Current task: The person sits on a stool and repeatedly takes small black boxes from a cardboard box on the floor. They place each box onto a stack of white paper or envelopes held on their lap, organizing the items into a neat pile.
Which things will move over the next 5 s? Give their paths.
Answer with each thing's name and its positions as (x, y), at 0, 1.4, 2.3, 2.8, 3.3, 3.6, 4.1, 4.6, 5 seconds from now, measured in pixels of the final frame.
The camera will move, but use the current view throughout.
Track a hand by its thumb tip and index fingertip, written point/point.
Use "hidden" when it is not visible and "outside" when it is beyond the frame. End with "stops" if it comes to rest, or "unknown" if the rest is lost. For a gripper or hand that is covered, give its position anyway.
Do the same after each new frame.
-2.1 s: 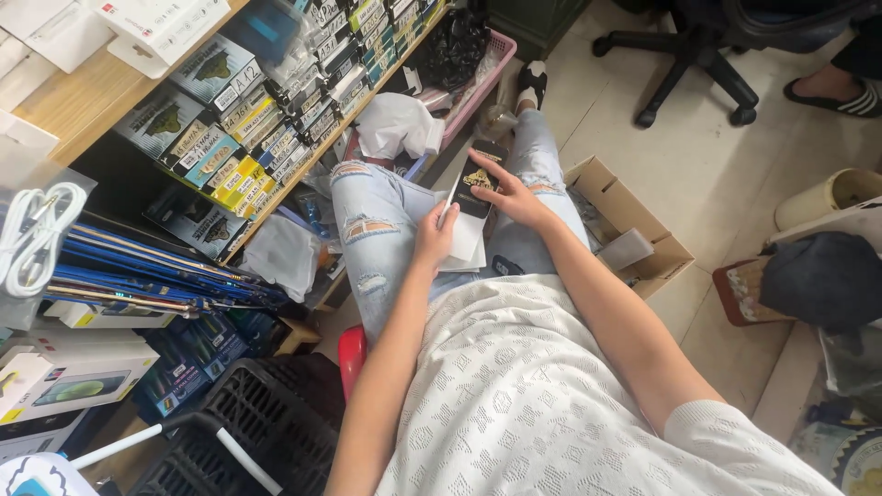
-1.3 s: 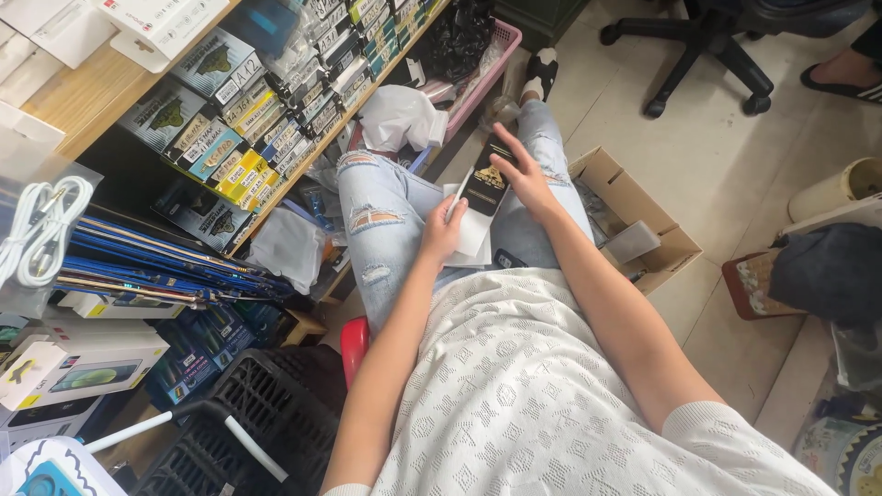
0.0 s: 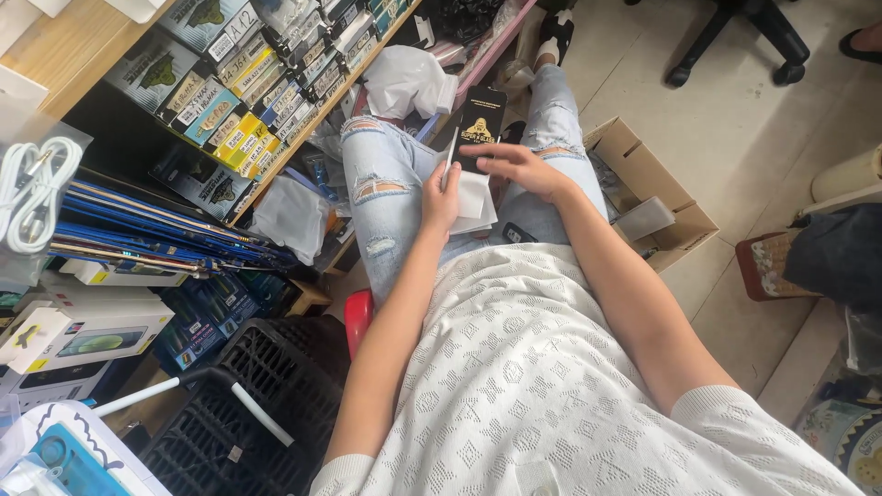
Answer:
black screen protector with gold logo: (478, 130) (489, 139) (470, 125) (484, 131) (497, 142) (485, 132) (497, 138) (470, 127) (478, 130)
left hand: (457, 163)/(462, 163) (469, 163)/(477, 168) (452, 159)/(457, 159) (460, 163)/(470, 163) (470, 167)/(475, 164) (459, 164)/(466, 162) (472, 164)/(481, 166) (453, 161)/(464, 171) (457, 162)/(467, 168)
right hand: (473, 163)/(461, 147) (503, 126)/(511, 89) (486, 145)/(478, 135) (483, 150)/(468, 128) (501, 125)/(500, 91) (480, 164)/(462, 141) (505, 123)/(522, 84) (473, 173)/(458, 163) (495, 136)/(486, 124)

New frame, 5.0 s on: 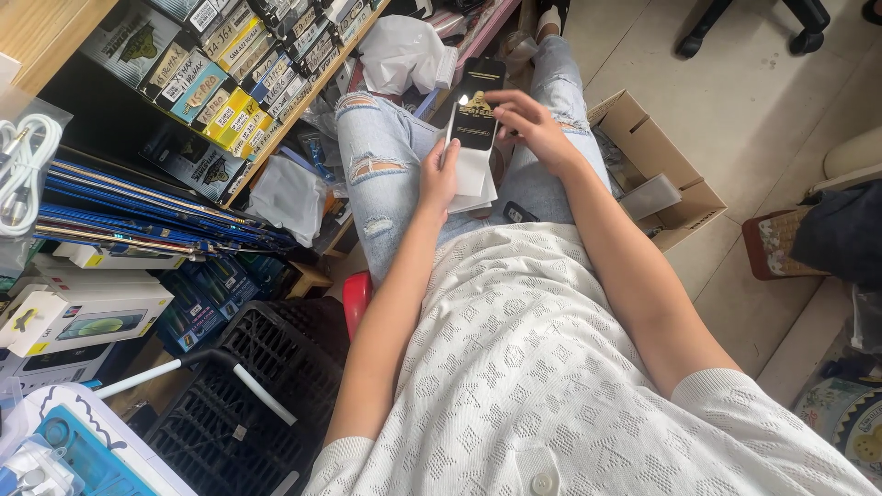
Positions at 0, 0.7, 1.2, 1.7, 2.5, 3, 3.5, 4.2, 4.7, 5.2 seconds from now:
left hand: (456, 140)/(467, 145) (445, 138)/(442, 136) (470, 139)/(479, 149) (462, 140)/(472, 146) (464, 143)/(475, 143) (466, 143)/(475, 142) (457, 137)/(468, 142) (466, 139)/(474, 147) (451, 137)/(460, 145) (452, 137)/(461, 147)
right hand: (496, 111)/(486, 98) (481, 141)/(462, 138) (501, 102)/(499, 70) (478, 148)/(460, 121) (484, 132)/(474, 92) (490, 116)/(478, 92) (476, 140)/(465, 110) (497, 104)/(496, 78) (480, 128)/(470, 111) (479, 134)/(471, 141)

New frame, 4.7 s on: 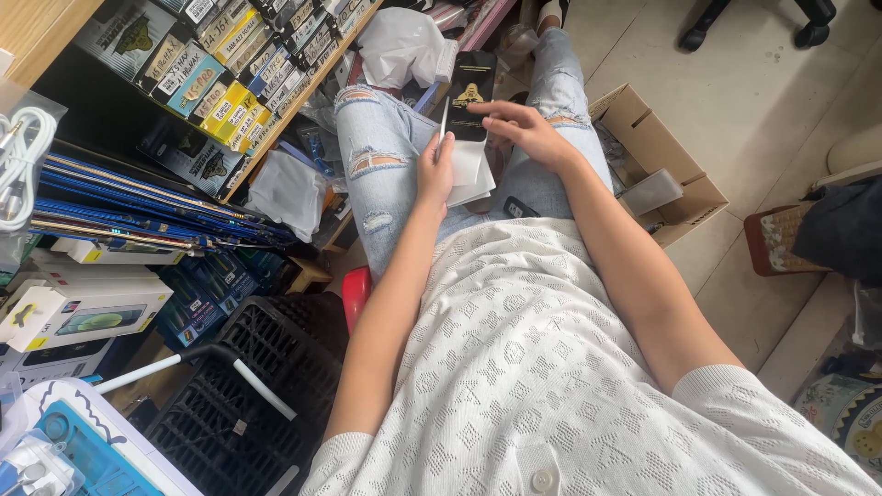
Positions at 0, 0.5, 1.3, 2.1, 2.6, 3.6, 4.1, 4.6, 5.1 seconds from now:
black screen protector with gold logo: (470, 96) (469, 92) (484, 101) (491, 107) (496, 109) (491, 107) (486, 98) (481, 98) (469, 94)
left hand: (451, 132)/(461, 139) (452, 132)/(462, 141) (459, 136)/(469, 141) (465, 138)/(474, 136) (471, 138)/(480, 137) (464, 138)/(475, 140) (459, 137)/(470, 138) (460, 131)/(469, 132) (451, 131)/(456, 133)
right hand: (481, 122)/(471, 106) (479, 129)/(471, 135) (480, 147)/(457, 122) (487, 118)/(474, 88) (490, 107)/(486, 76) (494, 105)/(499, 62) (483, 125)/(465, 106) (479, 122)/(468, 97) (484, 117)/(474, 121)

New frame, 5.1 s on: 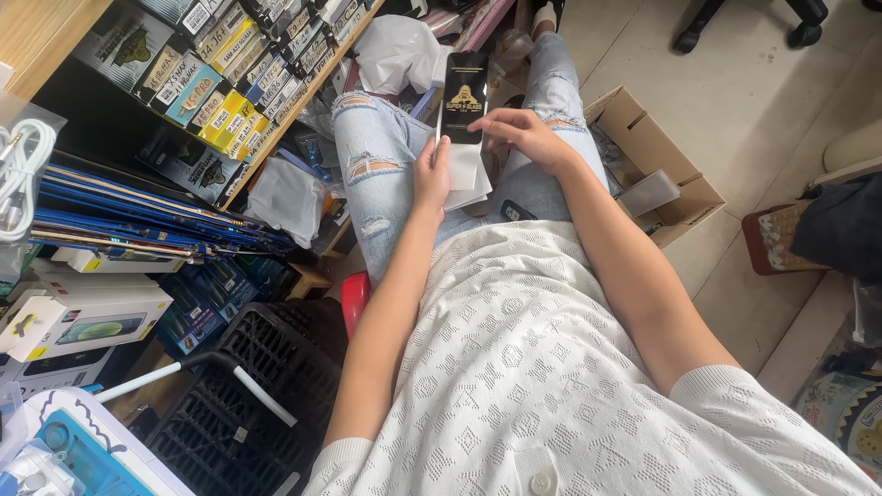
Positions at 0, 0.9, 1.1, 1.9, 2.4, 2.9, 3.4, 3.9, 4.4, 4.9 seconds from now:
black screen protector with gold logo: (464, 99) (489, 106) (496, 114) (492, 112) (492, 105) (483, 118) (513, 79) (501, 90) (494, 99) (489, 107)
translucent white sleeve: (463, 168) (475, 177) (477, 178) (476, 176) (478, 174) (478, 187) (477, 174) stops
stack of white sleeves: (475, 193) (482, 203) (485, 205) (485, 202) (482, 207) (454, 170) (450, 157) stops
left hand: (447, 135)/(453, 138) (461, 141)/(470, 141) (466, 145)/(476, 142) (463, 143)/(469, 138) (471, 144)/(480, 146) (459, 138)/(468, 137) (464, 140)/(470, 158) (462, 139)/(473, 146) stops
right hand: (480, 121)/(470, 125) (479, 135)/(460, 123) (495, 104)/(493, 67) (493, 104)/(488, 74) (500, 101)/(499, 101) (489, 115)/(484, 113) (521, 82)/(524, 75) (507, 91)/(506, 81) (499, 101)/(505, 101) (495, 106)/(494, 105)

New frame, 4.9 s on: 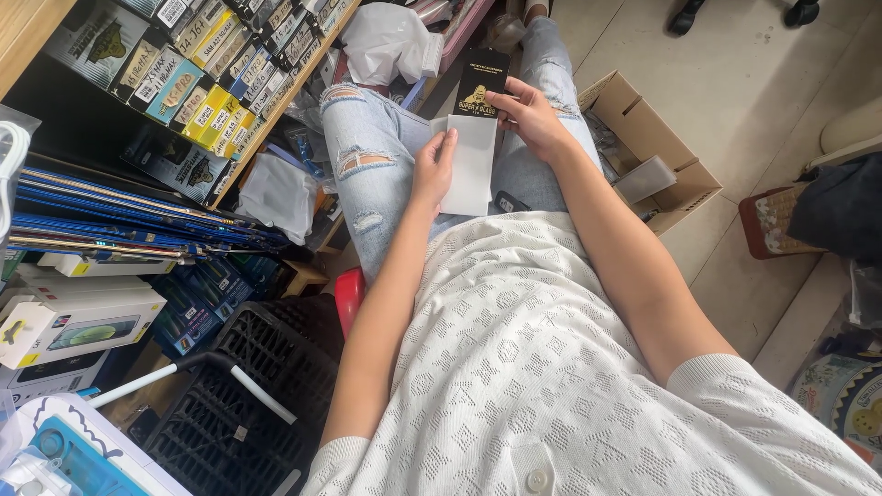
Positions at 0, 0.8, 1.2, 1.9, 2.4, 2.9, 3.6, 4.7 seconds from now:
translucent white sleeve: (470, 165) (470, 166) (470, 166) (466, 164) (514, 91) (674, 137) (654, 179) (651, 178)
stack of white sleeves: (441, 149) (441, 150) (441, 150) (445, 147) (459, 162) (460, 158) stops
left hand: (453, 131)/(467, 138) (455, 132)/(467, 141) (453, 132)/(464, 139) (445, 129)/(454, 149) (428, 125)/(460, 128) (431, 125)/(464, 129) (447, 118)/(473, 125) (444, 118)/(469, 126)
right hand: (486, 95)/(485, 94) (491, 90)/(490, 64) (487, 94)/(480, 84) (473, 113)/(472, 122) (543, 64)/(545, 37) (691, 141)/(696, 144) (657, 187)/(659, 186) (652, 192)/(676, 183)

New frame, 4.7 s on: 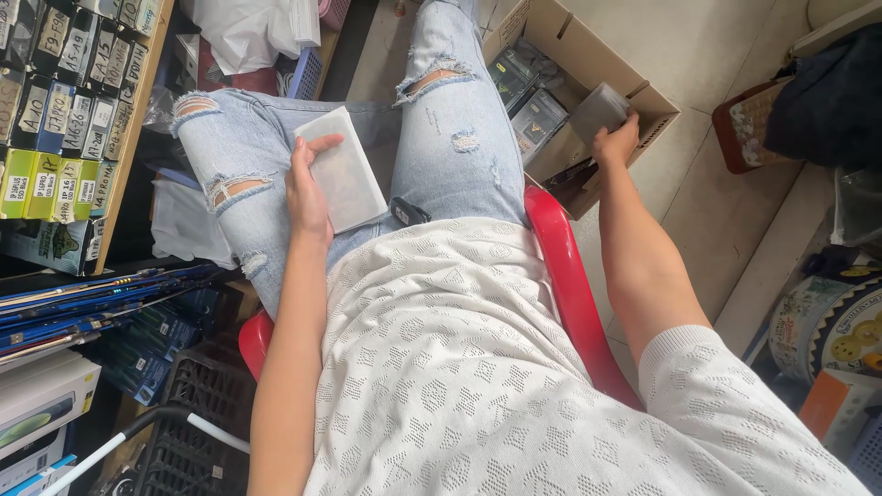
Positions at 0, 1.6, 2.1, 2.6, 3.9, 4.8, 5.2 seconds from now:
translucent white sleeve: (599, 116) (566, 154) stops
stack of white sleeves: (343, 172) (334, 179) (332, 181) (342, 176) (349, 196) (331, 198) (331, 198)
translucent white sleeve: hidden hidden hidden hidden (361, 156) (356, 176) (358, 177)
left hand: (297, 139)/(341, 133) (288, 151)/(334, 142) (285, 154)/(333, 144) (324, 165)/(335, 142) (347, 146)/(357, 145) (348, 156)/(357, 161) (354, 157)/(361, 169)

